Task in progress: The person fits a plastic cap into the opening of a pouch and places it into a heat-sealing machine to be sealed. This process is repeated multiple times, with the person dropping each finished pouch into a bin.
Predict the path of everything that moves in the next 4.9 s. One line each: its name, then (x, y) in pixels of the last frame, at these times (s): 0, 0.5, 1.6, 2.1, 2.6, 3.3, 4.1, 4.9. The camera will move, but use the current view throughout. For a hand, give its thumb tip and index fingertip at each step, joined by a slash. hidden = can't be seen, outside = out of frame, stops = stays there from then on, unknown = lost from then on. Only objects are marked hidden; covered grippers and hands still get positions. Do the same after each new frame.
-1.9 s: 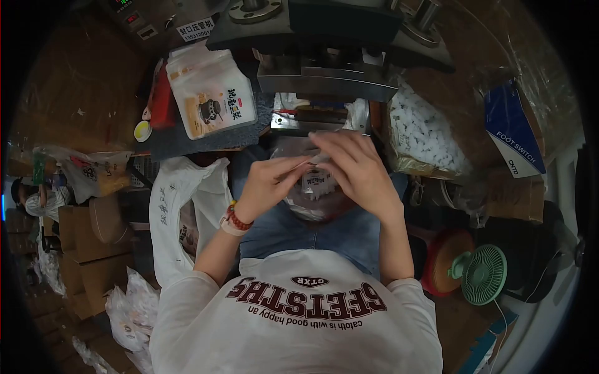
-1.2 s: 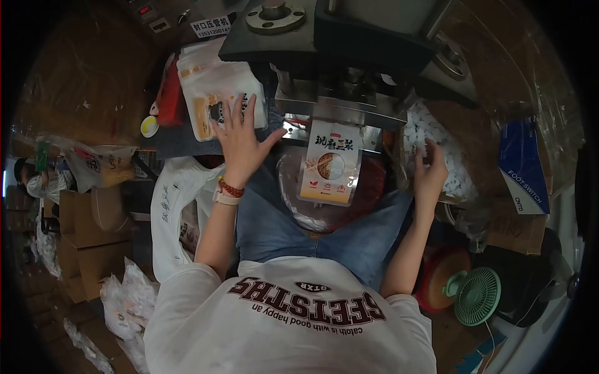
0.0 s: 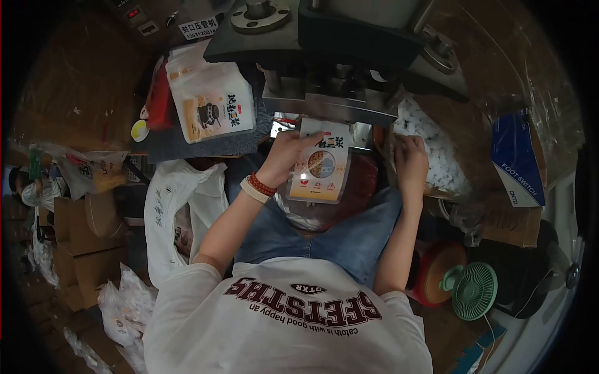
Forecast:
printed plastic pouch: (215, 114) (227, 145) (320, 172) (320, 156) (320, 156) hidden hidden hidden
printed plastic pouch: hidden (215, 112) (215, 112) (215, 113) (255, 162) (322, 161) (321, 148) hidden
printed plastic pouch: hidden hidden hidden hidden (216, 114) (216, 114) (253, 166) (321, 160)
white plastic spout cap: hidden (358, 161) (326, 127) hidden hidden hidden hidden hidden
left hand: (318, 132)/(323, 139) (238, 166)/(243, 143) (316, 151)/(321, 155) (267, 127)/(244, 99) (254, 177)/(268, 158) (322, 137)/(326, 143) (252, 180)/(273, 161) (315, 137)/(316, 139)
right hand: (398, 141)/(400, 134) (356, 167)/(359, 152) (402, 148)/(413, 135) (403, 153)/(405, 141) (329, 184)/(329, 169) (403, 141)/(408, 132) (305, 184)/(302, 167) (402, 145)/(408, 138)

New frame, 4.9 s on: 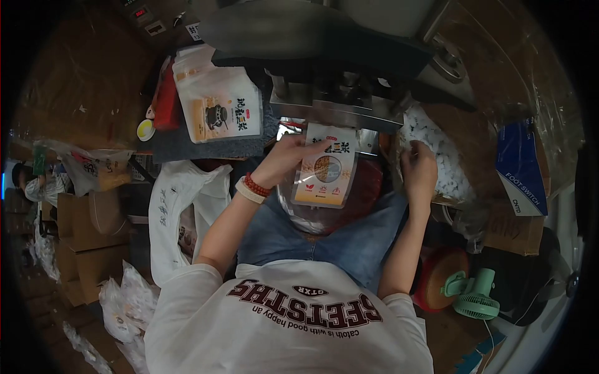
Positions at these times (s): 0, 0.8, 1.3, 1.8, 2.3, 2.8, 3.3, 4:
printed plastic pouch: (222, 116) (267, 180) (325, 166) (328, 158) hidden hidden hidden hidden
printed plastic pouch: hidden (222, 116) (222, 116) (233, 142) (274, 175) (323, 165) (327, 164) hidden
printed plastic pouch: hidden hidden hidden hidden (221, 114) (221, 114) (229, 125) (309, 181)
left hand: (321, 142)/(322, 144) (271, 192)/(284, 181) (325, 143)/(329, 147) (245, 167)/(250, 139) (278, 194)/(299, 178) (325, 139)/(329, 144) (258, 162)/(243, 126) (309, 190)/(316, 178)
right hand: (408, 151)/(413, 144) (318, 192)/(312, 173) (406, 152)/(411, 147) (408, 153)/(411, 143) (332, 203)/(325, 183) (408, 161)/(415, 148) (414, 154)/(423, 140) (343, 182)/(334, 161)

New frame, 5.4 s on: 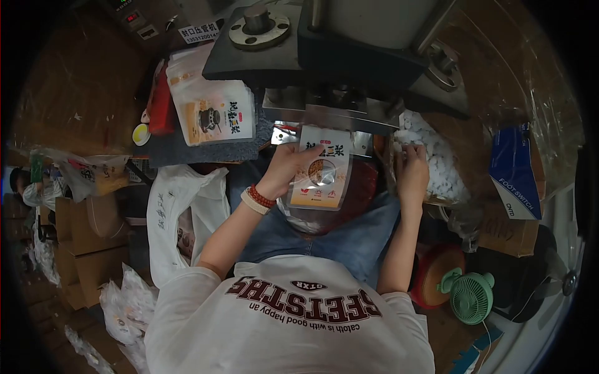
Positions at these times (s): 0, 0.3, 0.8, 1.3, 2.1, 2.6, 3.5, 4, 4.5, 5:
printed plastic pouch: (217, 119) (215, 117) (257, 183) (322, 174) (321, 167) hidden hidden hidden hidden hidden
printed plastic pouch: hidden hidden (216, 120) (216, 120) (248, 165) (319, 190) (320, 170) hidden hidden hidden
printed plastic pouch: hidden hidden hidden hidden (215, 118) (215, 118) (240, 162) (304, 190) (327, 192) (321, 172)
white plastic spout cap: hidden (414, 157) (299, 187) (326, 128) hidden hidden hidden hidden hidden hidden
white plastic spout cap: hidden hidden hidden hidden (319, 175) (327, 141) hidden hidden hidden hidden
white plastic spout cap: hidden hidden hidden hidden hidden hidden (336, 175) (341, 177) (336, 158) hidden
left hand: (319, 148)/(324, 149) (257, 147)/(236, 111) (261, 193)/(278, 178) (322, 145)/(326, 149) (247, 179)/(257, 160) (321, 175)/(323, 176) (243, 179)/(253, 162) (299, 196)/(309, 182) (318, 186)/(321, 180) (317, 147)/(320, 147)
right hand: (400, 156)/(405, 144) (406, 162)/(408, 151) (311, 198)/(304, 182) (411, 153)/(419, 143) (326, 185)/(324, 169) (371, 171)/(387, 146) (335, 188)/(337, 164) (337, 189)/(336, 174) (344, 177)/(351, 156) (399, 160)/(403, 153)

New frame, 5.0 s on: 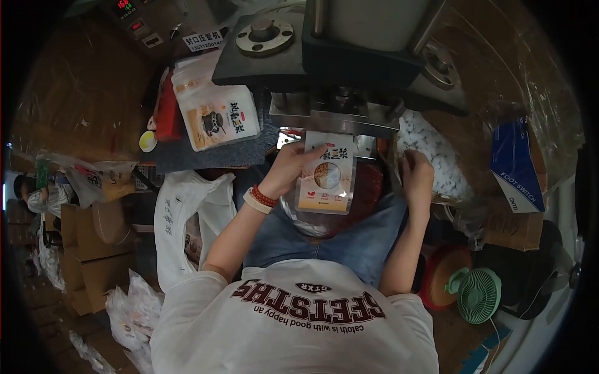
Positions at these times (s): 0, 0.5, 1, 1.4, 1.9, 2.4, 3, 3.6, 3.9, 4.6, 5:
printed plastic pouch: (221, 122) (240, 161) (315, 197) (319, 181) (318, 186) (327, 172) (327, 172) hidden hidden hidden hidden
printed plastic pouch: hidden (222, 123) (222, 123) (222, 123) (222, 123) (222, 123) (233, 159) (306, 205) (323, 175) (327, 167) hidden
printed plastic pouch: hidden hidden hidden hidden hidden hidden (219, 122) (219, 122) (219, 122) (236, 159) (271, 185)
white plastic spout cap: hidden (359, 168) (335, 179) (353, 176) (346, 180) hidden hidden hidden hidden hidden hidden
white plastic spout cap: hidden hidden hidden hidden hidden hidden (398, 161) (330, 194) (330, 131) hidden hidden
left hand: (321, 150)/(324, 151) (246, 179)/(252, 162) (314, 200)/(320, 189) (314, 186)/(321, 172) (315, 195)/(323, 180) (323, 146)/(327, 151) (242, 175)/(248, 159) (307, 207)/(316, 198) (322, 149)/(327, 157) (243, 177)/(258, 157) (272, 199)/(291, 185)
right hand: (403, 160)/(406, 154) (357, 178)/(362, 159) (334, 186)/(335, 172) (353, 181)/(357, 168) (343, 193)/(347, 170) (401, 156)/(405, 142) (393, 165)/(396, 155) (324, 205)/(325, 180) (413, 155)/(423, 146) (394, 164)/(402, 151) (316, 204)/(316, 183)

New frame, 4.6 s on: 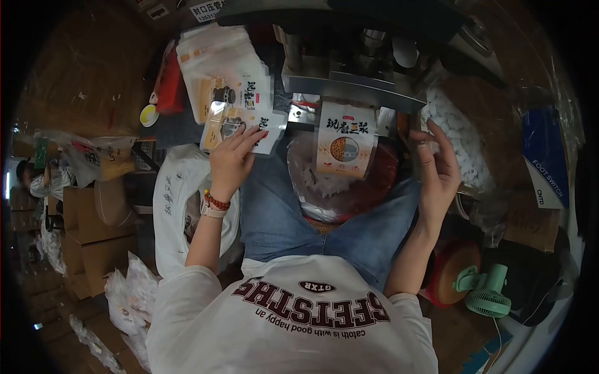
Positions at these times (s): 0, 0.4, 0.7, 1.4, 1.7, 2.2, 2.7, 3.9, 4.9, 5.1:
printed plastic pouch: (242, 130) (281, 156) (334, 175) (344, 148) (344, 148) hidden hidden hidden hidden hidden
printed plastic pouch: (231, 94) (231, 94) (231, 94) (238, 107) (259, 144) (336, 176) (342, 147) hidden hidden hidden
printed plastic pouch: hidden hidden hidden hidden (229, 96) (229, 96) (229, 96) (342, 149) (347, 139) hidden
printed plastic pouch: hidden hidden hidden hidden hidden hidden hidden (230, 94) (293, 162) (330, 171)
white plastic spout cap: hidden hidden hidden hidden (372, 150) (350, 131) hidden hidden hidden hidden
white plastic spout cap: hidden hidden hidden hidden hidden hidden hidden hidden (327, 171) (351, 153)
left hand: (250, 152)/(266, 130) (281, 175)/(304, 158) (334, 167)/(333, 171) (252, 132)/(250, 107) (261, 160)/(273, 143) (338, 157)/(340, 160) (321, 116)/(314, 107) (338, 120)/(343, 130) (280, 171)/(303, 153) (327, 179)/(333, 169)
right hand: (421, 142)/(429, 128) (331, 182)/(333, 157) (359, 167)/(371, 132) (429, 132)/(434, 123) (379, 161)/(383, 141) (390, 149)/(402, 124) (429, 135)/(432, 123) (438, 132)/(448, 120) (337, 181)/(330, 162) (357, 165)/(365, 134)

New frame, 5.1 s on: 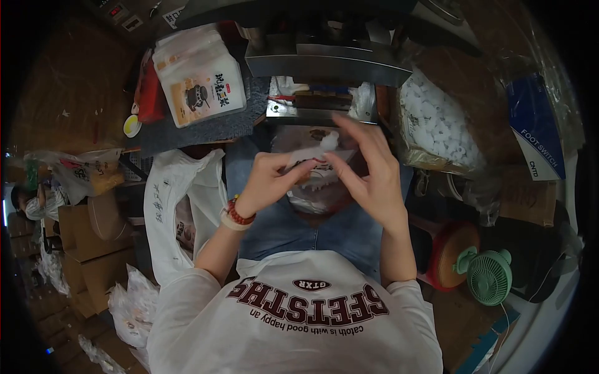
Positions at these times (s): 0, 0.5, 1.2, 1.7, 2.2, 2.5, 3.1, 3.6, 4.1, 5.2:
printed plastic pouch: (309, 161) (322, 136) (321, 130) hidden hidden hidden hidden hidden hidden hidden
printed plastic pouch: (205, 96) (205, 96) (254, 148) (320, 151) (322, 137) (322, 137) hidden hidden hidden hidden
printed plastic pouch: hidden hidden (204, 96) (204, 96) (204, 94) (229, 137) (296, 149) (323, 149) (324, 141) hidden
printed plastic pouch: hidden hidden hidden hidden hidden (206, 94) (206, 94) (206, 94) (205, 93) (297, 156)
white plastic spout cap: hidden hidden (297, 153) (324, 98) hidden hidden hidden hidden hidden hidden
white plastic spout cap: hidden hidden hidden hidden hidden hidden (324, 153) (324, 97) hidden hidden
left hand: (308, 170)/(313, 160) (317, 107)/(320, 115) (252, 164)/(266, 143) (320, 129)/(325, 134) (252, 105)/(225, 78) (227, 160)/(237, 136) (274, 165)/(295, 140) (317, 126)/(321, 131) (256, 110)/(228, 77) (291, 162)/(310, 144)
right hand: (334, 152)/(339, 119) (406, 123)/(411, 112) (313, 169)/(317, 152) (410, 120)/(419, 107) (419, 120)/(424, 110) (352, 156)/(354, 141) (346, 169)/(341, 155) (415, 117)/(421, 103) (418, 117)/(419, 106) (341, 166)/(341, 136)

